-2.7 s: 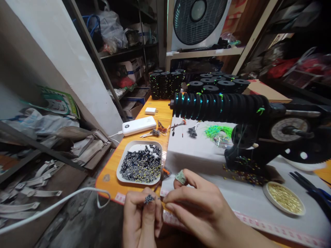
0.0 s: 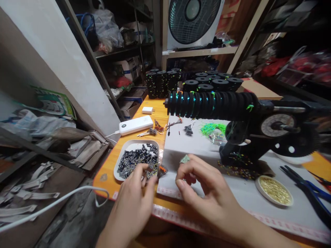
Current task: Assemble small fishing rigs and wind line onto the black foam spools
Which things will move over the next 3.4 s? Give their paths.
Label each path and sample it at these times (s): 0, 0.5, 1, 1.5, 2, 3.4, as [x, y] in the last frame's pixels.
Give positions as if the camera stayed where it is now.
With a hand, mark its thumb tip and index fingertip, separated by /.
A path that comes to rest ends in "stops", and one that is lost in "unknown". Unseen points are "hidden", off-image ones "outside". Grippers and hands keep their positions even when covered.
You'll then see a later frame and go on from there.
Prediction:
bunch of dark grey stopper beads: [149, 174] [154, 174] [148, 182] [156, 197] [148, 186] [141, 210]
bunch of orange stopper beads: [162, 169] [164, 173] [158, 179] [165, 187] [156, 186] [151, 202]
left hand: [152, 176]/[152, 171] [162, 176]/[161, 182] [161, 184]/[155, 186] [160, 193]/[163, 197] [165, 189]/[161, 188] [146, 199]/[153, 199]
right hand: [179, 181]/[182, 189] [180, 177]/[176, 180] [174, 186]/[168, 186] [170, 186]/[165, 187] [172, 192]/[168, 196] [171, 194]/[166, 198]

